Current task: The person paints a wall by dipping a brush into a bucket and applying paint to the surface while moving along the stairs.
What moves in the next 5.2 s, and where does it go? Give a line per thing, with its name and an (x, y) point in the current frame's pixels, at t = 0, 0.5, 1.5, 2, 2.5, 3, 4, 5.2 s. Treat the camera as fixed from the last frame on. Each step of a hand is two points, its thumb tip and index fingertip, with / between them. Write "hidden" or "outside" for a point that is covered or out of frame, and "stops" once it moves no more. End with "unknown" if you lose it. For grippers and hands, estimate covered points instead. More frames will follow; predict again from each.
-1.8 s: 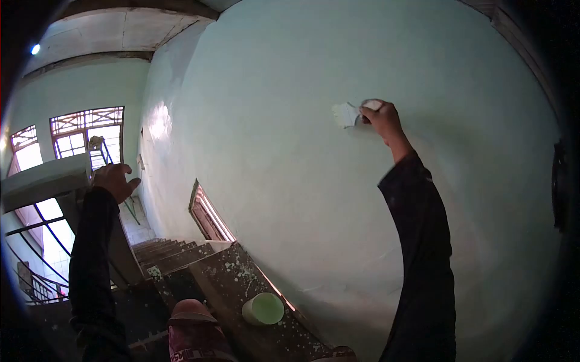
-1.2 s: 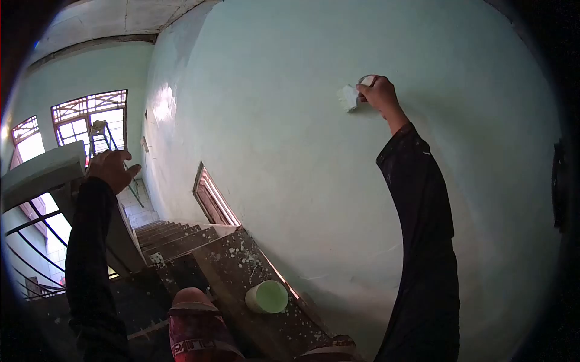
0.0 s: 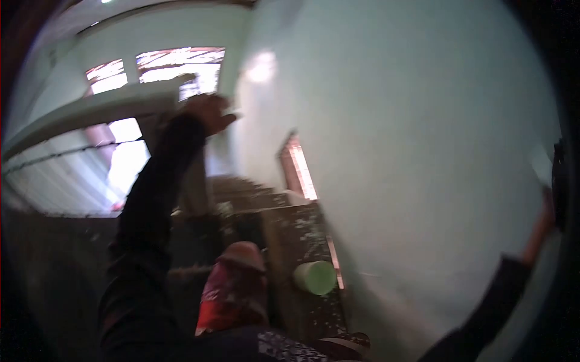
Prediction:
white paintbrush: (545, 172) (482, 127) (516, 58) (481, 116) (474, 135) hidden (480, 154) (477, 147)
right hand: (546, 220)/(546, 218) (495, 125)/(494, 128) (517, 65)/(515, 59) (485, 109)/(489, 108) (477, 147)/(475, 144) unknown

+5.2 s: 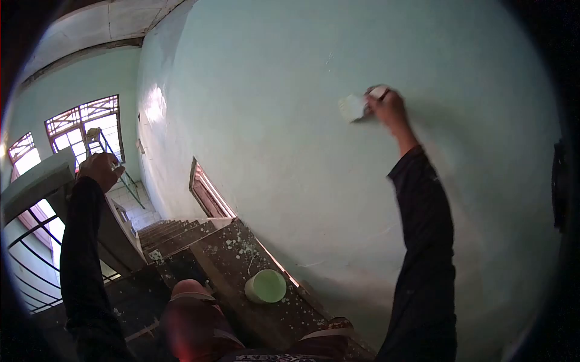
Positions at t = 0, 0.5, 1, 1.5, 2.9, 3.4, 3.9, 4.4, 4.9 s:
white paintbrush: (361, 105) (392, 110) (477, 43) (429, 145) (465, 188) (440, 245) (531, 199) (532, 233) (424, 307)
left hand: (121, 169)/(113, 164) (121, 170)/(114, 164) (120, 171)/(113, 165) (119, 172)/(114, 165) (114, 169)/(112, 162) (110, 166)/(108, 161) (112, 161)/(110, 155) (120, 152)/(121, 141) (117, 158)/(119, 143)
right hand: (366, 96)/(372, 95) (400, 120)/(400, 119) (477, 48)/(478, 43) (434, 147)/(435, 142) (470, 196)/(473, 188) (448, 255)/(448, 248) (527, 212)/(531, 204) (527, 245)/(530, 238) (428, 317)/(430, 310)

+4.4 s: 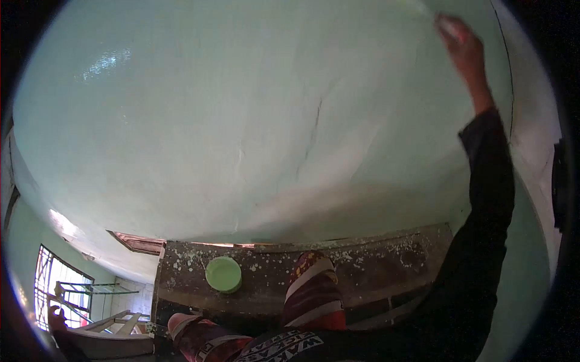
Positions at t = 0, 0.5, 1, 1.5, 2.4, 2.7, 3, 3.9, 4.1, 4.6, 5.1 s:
white paintbrush: (432, 16) (359, 190) (442, 3) (407, 47) outside (324, 171) (317, 7) (73, 124) (42, 71) (78, 118) (131, 202)
left hand: (55, 297)/(49, 291) (58, 302)/(51, 293) (67, 311)/(57, 301) (63, 305)/(55, 298) (65, 268)/(60, 263) (65, 256)/(60, 252) (61, 311)/(56, 310) stops
right hand: (438, 35)/(437, 24) (374, 198)/(369, 190) (453, 23)/(452, 16) (420, 62)/(418, 52) (391, 31)/(386, 19) (342, 175)/(335, 166) (335, 14)/(333, 4) (65, 125)/(73, 117) (43, 77)/(44, 73) (72, 120)/(79, 112) (129, 196)/(132, 194)

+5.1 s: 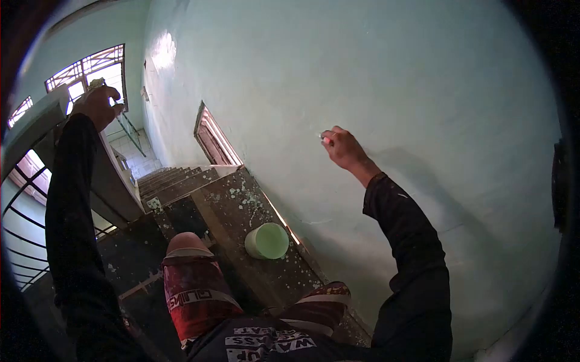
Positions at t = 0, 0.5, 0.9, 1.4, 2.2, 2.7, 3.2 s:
white paintbrush: (324, 138) (418, 86) (387, 155) (352, 222) (309, 265) (310, 265) (300, 263)
left hand: (120, 108)/(113, 101) (119, 107)/(114, 102) (118, 105)/(116, 96) (111, 105)/(113, 94) (113, 99)/(112, 97) (117, 99)/(115, 95) (107, 104)/(107, 92)
right hand: (332, 134)/(332, 135) (414, 99)/(417, 94) (396, 162)/(398, 157) (352, 237)/(351, 230) (312, 270)/(314, 268) (313, 271)/(313, 267) (307, 268)/(307, 265)

